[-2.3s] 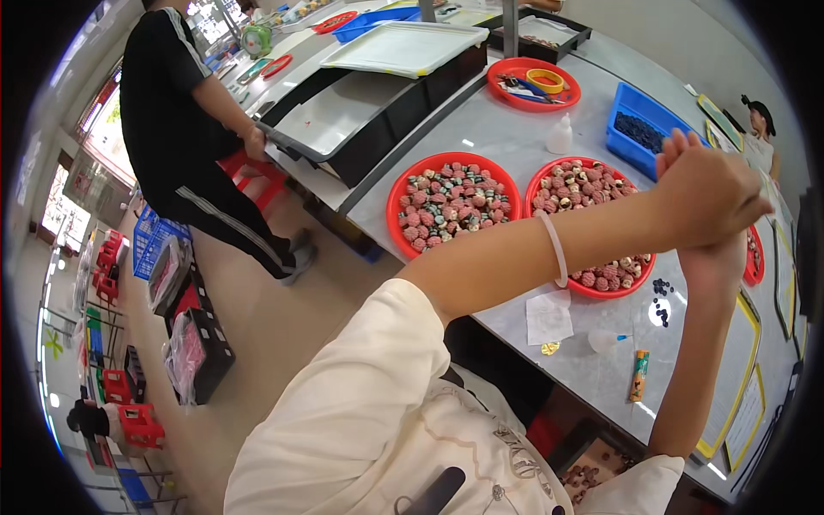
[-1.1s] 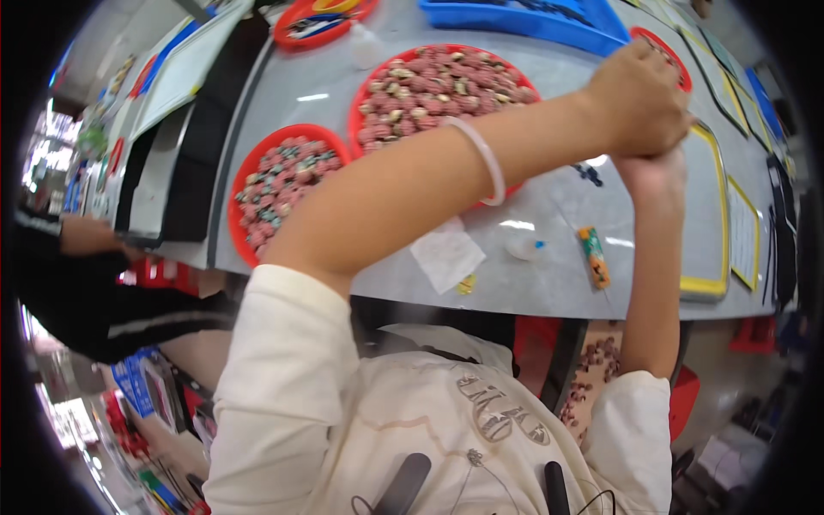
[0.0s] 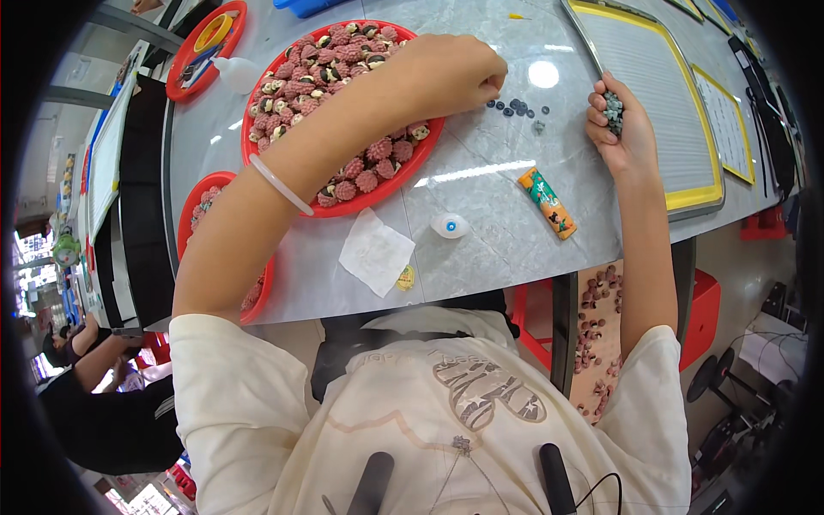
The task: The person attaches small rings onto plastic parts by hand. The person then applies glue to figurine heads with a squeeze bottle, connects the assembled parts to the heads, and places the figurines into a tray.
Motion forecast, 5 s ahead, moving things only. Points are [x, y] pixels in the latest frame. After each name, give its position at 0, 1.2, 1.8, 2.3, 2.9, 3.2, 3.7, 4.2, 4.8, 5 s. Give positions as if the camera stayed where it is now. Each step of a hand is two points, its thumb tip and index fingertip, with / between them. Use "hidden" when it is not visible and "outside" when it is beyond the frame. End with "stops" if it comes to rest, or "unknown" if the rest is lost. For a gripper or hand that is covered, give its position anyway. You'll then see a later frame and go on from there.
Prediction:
bunch of gray-green plastic parts: [613, 112] [583, 145] stops
gray-green plastic figurine body: hidden [537, 126] [543, 158] [457, 288] [469, 295] [583, 200] [548, 76] stops
gray-green plastic figurine body: hidden hidden hidden hidden hidden hidden hidden hidden [588, 132] [611, 154]
small dark ring: hidden [359, 251] [409, 263] [443, 282] [464, 292] [584, 197] hidden hidden hidden hidden
left hand: [489, 86]/[488, 84] [348, 255]/[344, 236] [388, 271]/[392, 248] [421, 298]/[419, 263] [450, 313]/[425, 283] [432, 271]/[403, 217] [499, 91]/[495, 92] [501, 100]/[500, 99] [511, 95]/[498, 86] [586, 113]/[579, 105]
right hand: [607, 76]/[603, 88] [558, 130]/[559, 118] [564, 171]/[554, 133] [462, 314]/[491, 281] [456, 324]/[490, 308] [600, 221]/[592, 168] [553, 80]/[550, 70] [575, 132]/[572, 124] [595, 139]/[589, 124] [619, 170]/[616, 132]

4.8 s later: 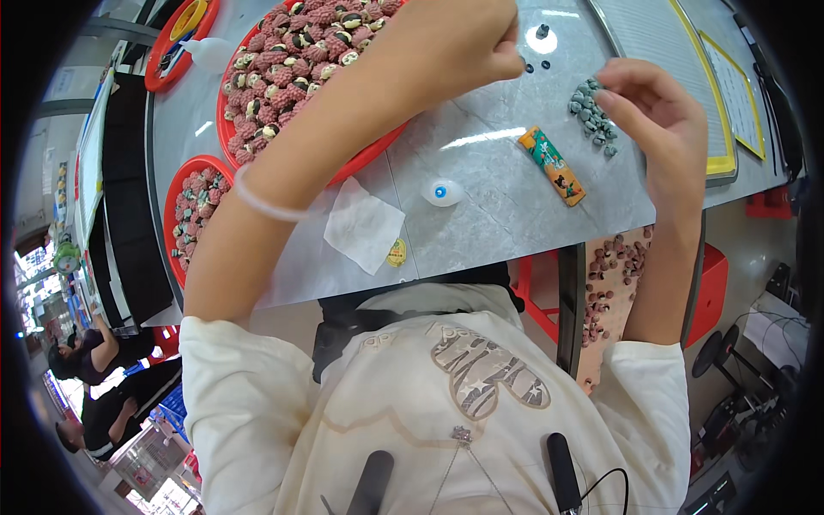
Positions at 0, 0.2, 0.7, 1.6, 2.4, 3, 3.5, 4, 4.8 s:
gray-green plastic figurine body: [600, 89] [631, 108] [557, 150] [604, 128] [567, 47] stops
gray-green plastic figurine body: hidden hidden hidden hidden [583, 111] [584, 96] [600, 112] [565, 158] [545, 196]
small dark ring: hidden [588, 65] [547, 150] [597, 128] hidden hidden hidden hidden hidden
small dark ring: hidden hidden hidden hidden hidden hidden [530, 87] [542, 162] [520, 201]
left hand: [511, 47]/[497, 39] [601, 56]/[592, 50] [502, 187]/[504, 112] [521, 218]/[489, 101] [511, 45]/[503, 43] [523, 60]/[512, 53] [521, 77]/[510, 83] [520, 141]/[509, 149] [496, 187]/[504, 195]
right hand: [608, 98]/[601, 82] [641, 128]/[635, 85] [567, 180]/[563, 119] [633, 139]/[605, 89] [597, 117]/[593, 105] [606, 108]/[594, 92] [627, 118]/[594, 84] [561, 188]/[577, 137] [523, 234]/[543, 222]

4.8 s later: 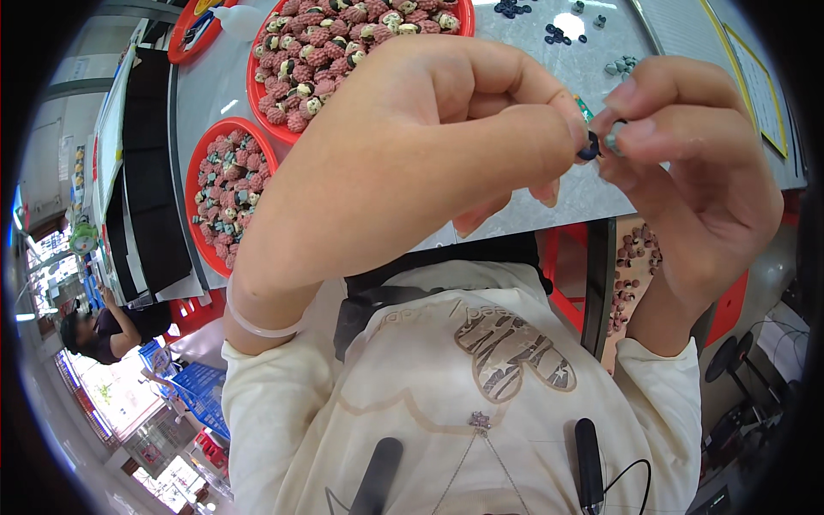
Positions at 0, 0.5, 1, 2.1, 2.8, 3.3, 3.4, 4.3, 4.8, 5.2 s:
gray-green plastic figurine body: [617, 138] [616, 158] [626, 177] [605, 7] stops
gray-green plastic figurine body: hidden hidden hidden hidden [652, 74] [675, 79] [681, 68] [633, 136] [607, 163] [576, 165]
small dark ring: [588, 145] [593, 165] hidden hidden hidden hidden hidden hidden hidden hidden
small dark ring: hidden hidden hidden hidden hidden [605, 41] [620, 58] [615, 160] [598, 178] [570, 170]
left hand: [568, 124]/[568, 143] [579, 140]/[576, 150] [632, 174]/[591, 160] [557, 37]/[552, 28] [546, 34]/[537, 30] [595, 50]/[584, 41] [601, 75]/[586, 70] [556, 145]/[581, 101] [555, 188]/[557, 149] [552, 196]/[523, 147]
right hand: [594, 179]/[634, 147] [619, 189]/[643, 159] [620, 203]/[653, 154] [626, 74]/[621, 62] [653, 92]/[648, 75] [677, 102]/[668, 73] [674, 109]/[664, 70] [610, 193]/[646, 151] [587, 217]/[631, 182] [546, 200]/[565, 192]

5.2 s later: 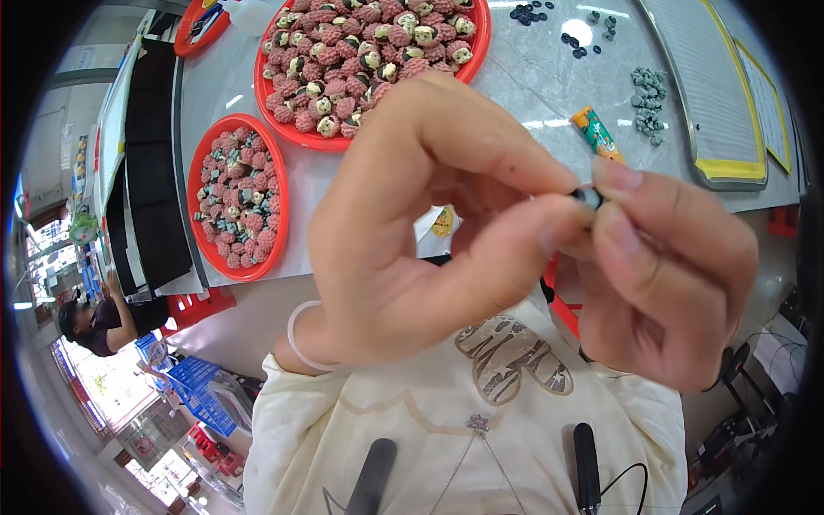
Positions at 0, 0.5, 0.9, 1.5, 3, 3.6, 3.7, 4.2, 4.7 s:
gray-green plastic figurine body: [591, 198] [591, 194] [632, 42] [619, 44] stops
gray-green plastic figurine body: hidden hidden hidden [635, 104] [618, 174] [614, 180] [639, 163] [614, 44] [620, 29]
small dark ring: hidden hidden hidden hidden [606, 193] [600, 211] [624, 183] hidden hidden
left hand: [565, 226]/[538, 172] [548, 205]/[552, 158] [548, 7]/outside [561, 42]/[561, 41] [526, 163]/[569, 141] [581, 236]/[585, 186] [574, 214]/[570, 139] [557, 29]/[553, 27] [560, 34]/[549, 26]
right hand: [555, 221]/[576, 219] [594, 232]/[612, 182] [635, 56]/[632, 39] [650, 119]/[645, 102] [636, 203]/[620, 149] [632, 221]/[623, 181] [663, 183]/[645, 140] [617, 52]/[616, 38] [632, 118]/[629, 103]

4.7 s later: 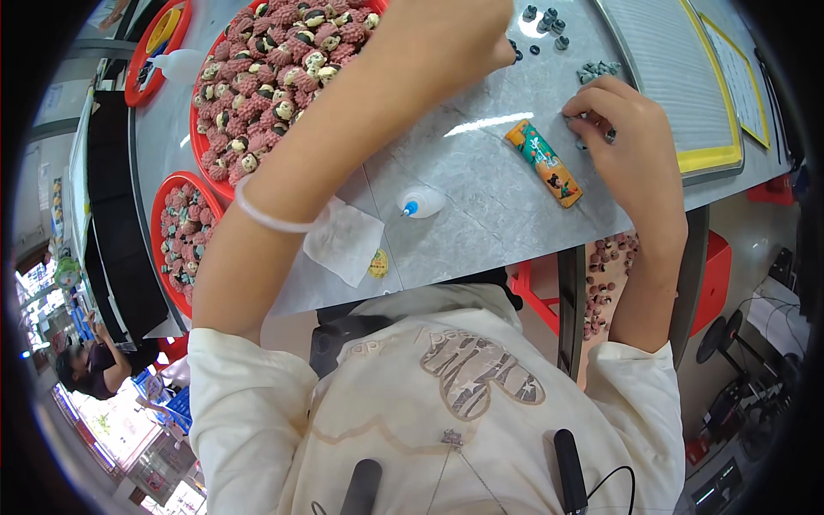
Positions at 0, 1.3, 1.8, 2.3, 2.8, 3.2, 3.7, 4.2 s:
gray-green plastic figurine body: [573, 118] [509, 240] [525, 289] [518, 283] [568, 45] [569, 37] stops
gray-green plastic figurine body: [581, 143] [581, 143] [581, 143] [581, 143] [581, 143] [581, 143] [602, 139] [638, 165]
small dark ring: hidden [502, 235] [527, 284] [509, 284] hidden hidden hidden hidden
left hand: [497, 40]/[484, 33] [436, 230]/[456, 194] [493, 291]/[460, 266] [485, 309]/[464, 269] [508, 40]/[498, 38] [516, 60]/[514, 59] [523, 53]/[512, 41] [578, 118]/[587, 70]
right hand: [587, 122]/[583, 106] [539, 270]/[554, 218] [562, 328]/[567, 257] [551, 317]/[567, 244] [578, 58]/[575, 41] [606, 159]/[604, 142] [621, 152]/[613, 129] [648, 207]/[676, 144]

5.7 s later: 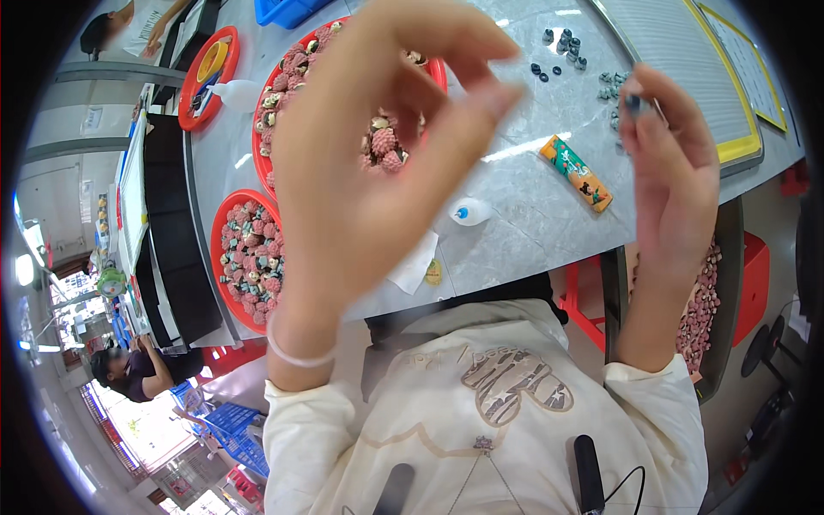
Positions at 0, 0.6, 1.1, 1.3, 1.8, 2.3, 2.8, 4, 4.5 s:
gray-green plastic figurine body: [635, 104] [576, 71] stops
gray-green plastic figurine body: hidden hidden hidden [600, 90] [610, 96] [575, 203] [512, 252] [485, 252] [482, 254]
small dark ring: hidden hidden hidden [493, 64] [436, 269] [484, 242] [485, 243] [467, 246] hidden
left hand: [501, 96]/[493, 57] [524, 58]/[523, 51] [517, 52]/[499, 41] [481, 71]/[473, 65] [425, 280]/[415, 241] [456, 246]/[453, 218] [453, 248]/[444, 225] [427, 248]/[459, 217] [480, 277]/[438, 234]
right hand: [650, 122]/[639, 93] [601, 81]/[601, 65] [616, 90]/[612, 82] [620, 89]/[614, 79] [620, 108]/[607, 82] [601, 228]/[577, 169] [522, 282]/[533, 220] [489, 278]/[499, 265] [477, 286]/[494, 266]

